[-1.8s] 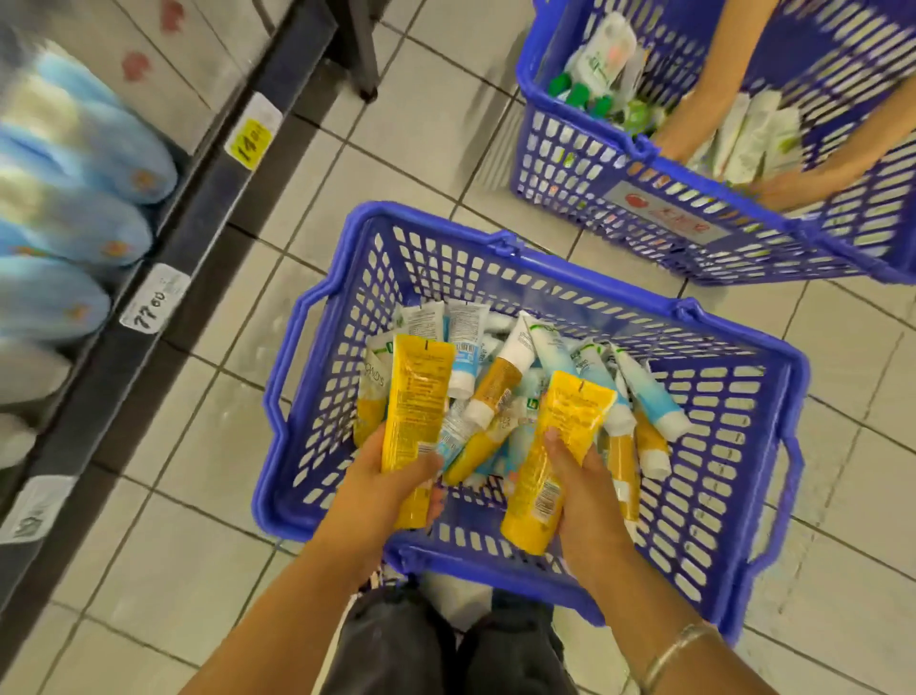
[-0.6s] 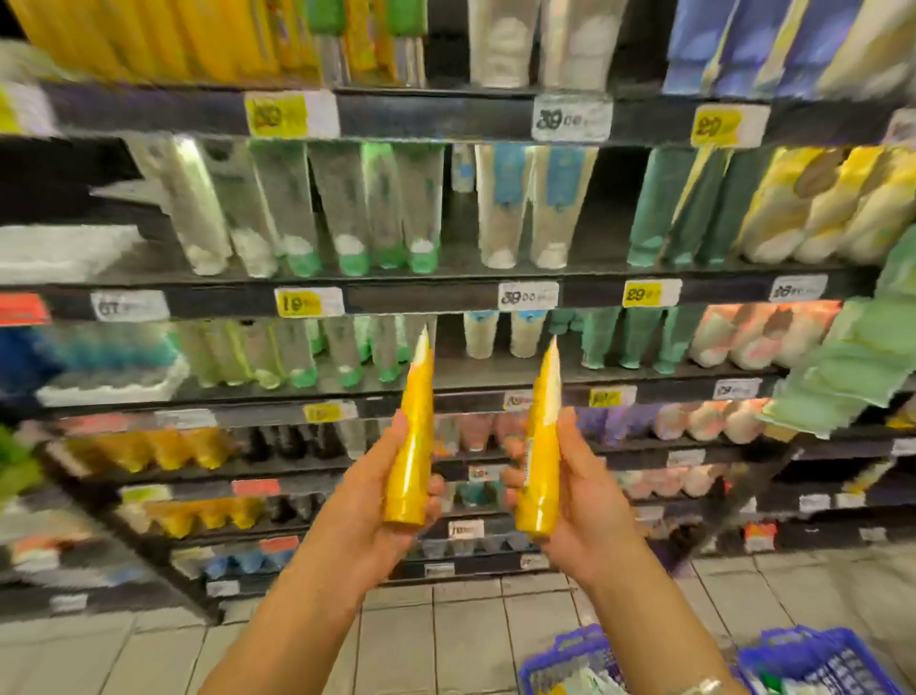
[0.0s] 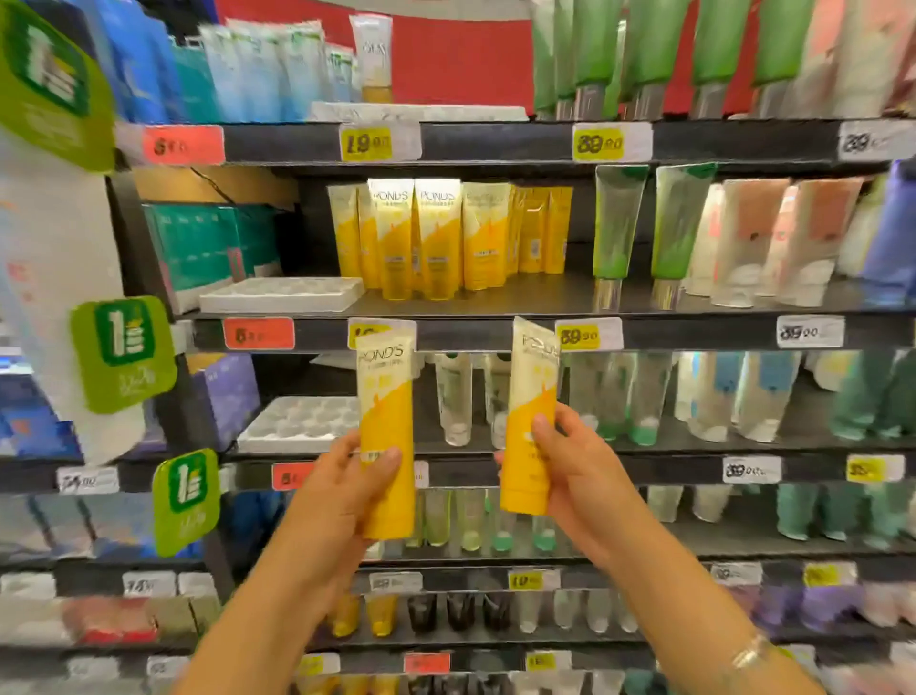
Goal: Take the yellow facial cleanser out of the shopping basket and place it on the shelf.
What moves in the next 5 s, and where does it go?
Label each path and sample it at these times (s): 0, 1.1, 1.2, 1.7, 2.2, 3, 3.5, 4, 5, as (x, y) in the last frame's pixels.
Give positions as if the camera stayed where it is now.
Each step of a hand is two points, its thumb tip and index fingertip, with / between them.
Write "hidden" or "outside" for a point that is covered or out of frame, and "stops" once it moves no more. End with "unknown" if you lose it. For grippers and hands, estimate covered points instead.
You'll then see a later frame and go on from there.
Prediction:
yellow Pond's cleanser tube: (386, 430) (491, 249) (494, 250) (491, 249) (489, 247) (486, 244) stops
yellow Pond's cleanser tube: (531, 416) (539, 246) (541, 246) (540, 246) (540, 245) (533, 243) stops
left hand: (399, 457)/(402, 427) (504, 253)/(485, 238) (506, 253)/(485, 238) (506, 260)/(475, 239) (507, 271)/(479, 257) (496, 268)/(470, 260) (504, 269)/(497, 277) (579, 570)/(581, 584) outside
right hand: (531, 421)/(509, 409) (531, 243)/(534, 234) (532, 245)/(536, 233) (512, 258)/(542, 236) (522, 268)/(551, 245) (516, 267)/(541, 245) (553, 290)/(549, 286) (722, 673)/(714, 680) outside

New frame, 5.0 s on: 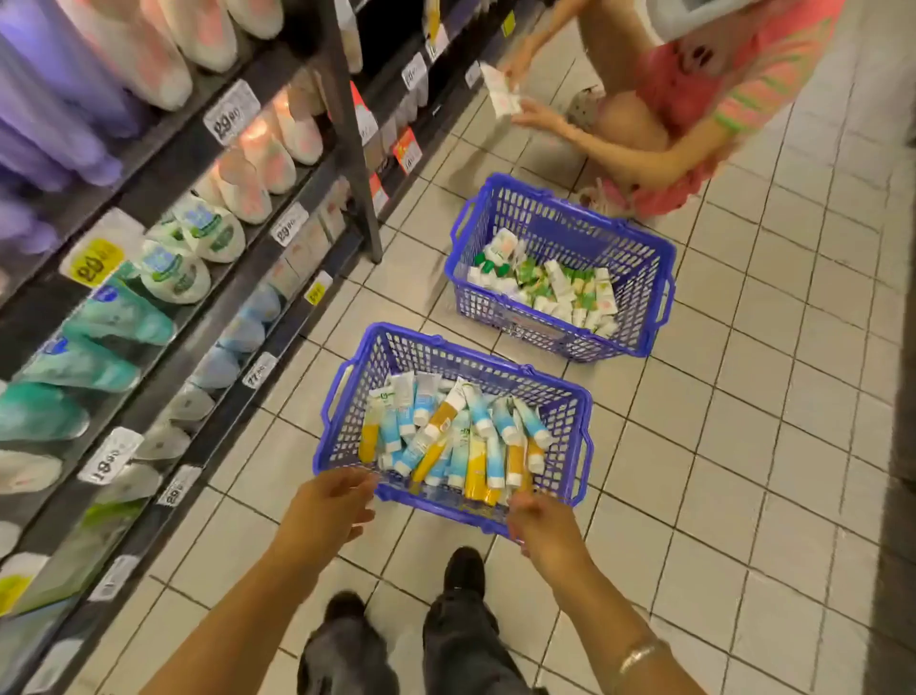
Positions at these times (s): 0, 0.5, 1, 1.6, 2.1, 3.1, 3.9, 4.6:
yellow Pond's cleanser tube: (429, 460) (429, 460) (448, 454) (452, 455) (410, 409) hidden hidden hidden
yellow Pond's cleanser tube: (475, 466) (475, 466) (475, 462) (471, 470) (471, 432) outside hidden hidden
left hand: (371, 484)/(376, 485) (417, 460)/(413, 462) (430, 475)/(428, 462) (442, 469)/(435, 454) (420, 417)/(419, 414) unknown
right hand: (510, 500)/(505, 504) (490, 481)/(480, 485) (465, 474)/(473, 475) (453, 477)/(462, 473) (452, 445)/(463, 427) outside unknown

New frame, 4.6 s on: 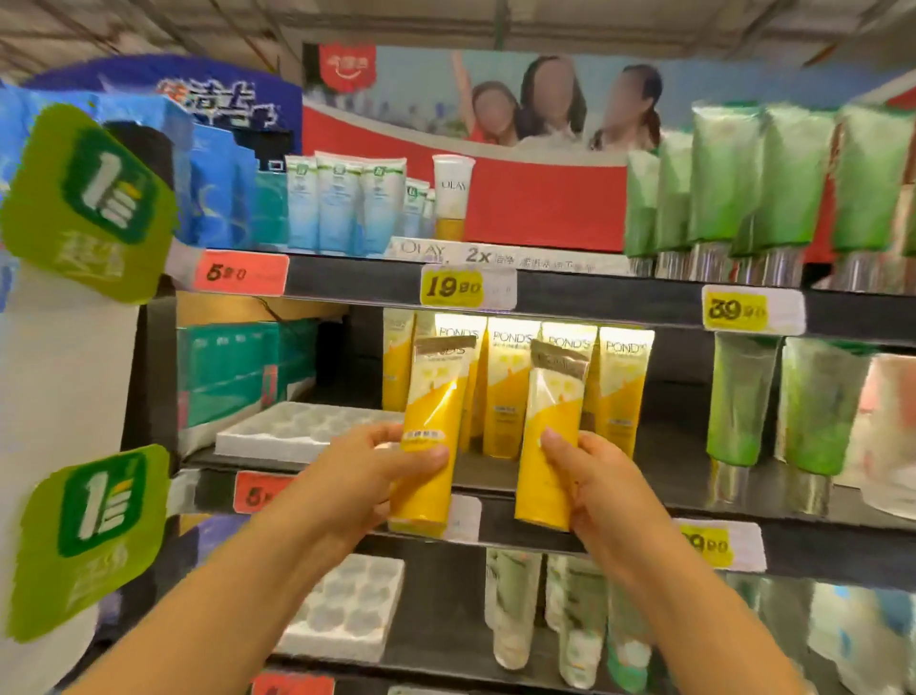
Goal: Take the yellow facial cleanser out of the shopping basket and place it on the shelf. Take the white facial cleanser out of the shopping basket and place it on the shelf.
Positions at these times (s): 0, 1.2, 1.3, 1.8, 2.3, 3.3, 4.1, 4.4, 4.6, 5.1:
yellow Pond's cleanser tube: (432, 434) (456, 403) (455, 402) (459, 398) (448, 379) stops
yellow Pond's cleanser tube: (551, 434) (521, 410) (522, 409) (522, 404) (505, 375) stops
left hand: (454, 457)/(439, 434) (465, 423)/(437, 390) (465, 423)/(438, 390) (459, 422)/(433, 385) outside unknown
right hand: (536, 427)/(526, 431) (493, 427)/(511, 398) (494, 428)/(511, 399) (512, 427)/(533, 403) outside unknown

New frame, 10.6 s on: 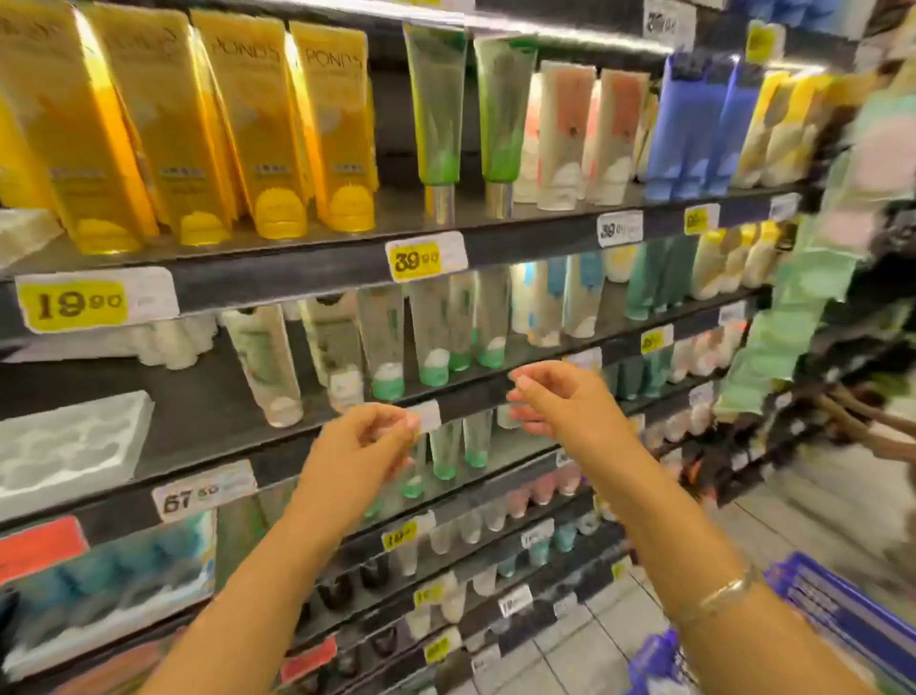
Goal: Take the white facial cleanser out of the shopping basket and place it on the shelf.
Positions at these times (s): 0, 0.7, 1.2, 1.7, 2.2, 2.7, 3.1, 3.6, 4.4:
white and gold Olay tube: outside outside outside outside outside outside (770, 669) (754, 519) (515, 592)
white and gold Olay tube: hidden hidden outside outside outside outside outside (812, 544) (607, 488)
left hand: (415, 419)/(418, 425) (735, 654)/(745, 666) (789, 677)/(794, 682) outside outside outside (776, 694)/outside (730, 521)/(765, 545) (501, 604)/(502, 589)
right hand: (514, 381)/(507, 381) outside outside outside outside outside outside (819, 541)/(799, 550) (605, 493)/(593, 488)

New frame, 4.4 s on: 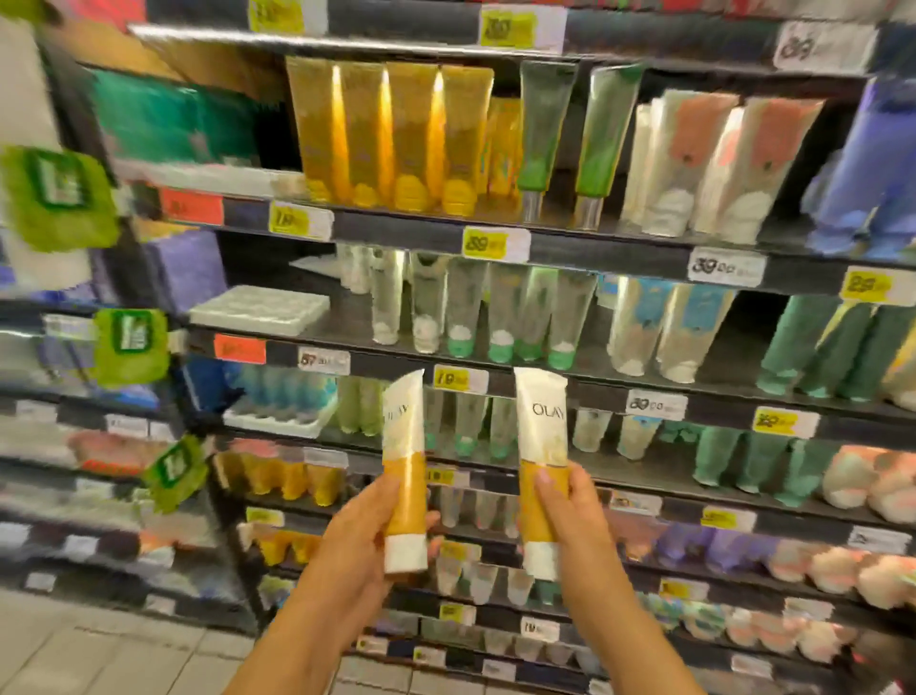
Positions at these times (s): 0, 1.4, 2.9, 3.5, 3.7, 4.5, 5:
white and gold Olay tube: (405, 471) outside outside outside outside outside hidden
white and gold Olay tube: (542, 471) outside outside outside outside outside hidden
left hand: (402, 482)/(418, 484) outside outside outside outside (312, 105)/(335, 121) (540, 573)/(541, 585)
right hand: (533, 469)/(529, 464) outside outside outside outside (397, 131)/(380, 137) outside

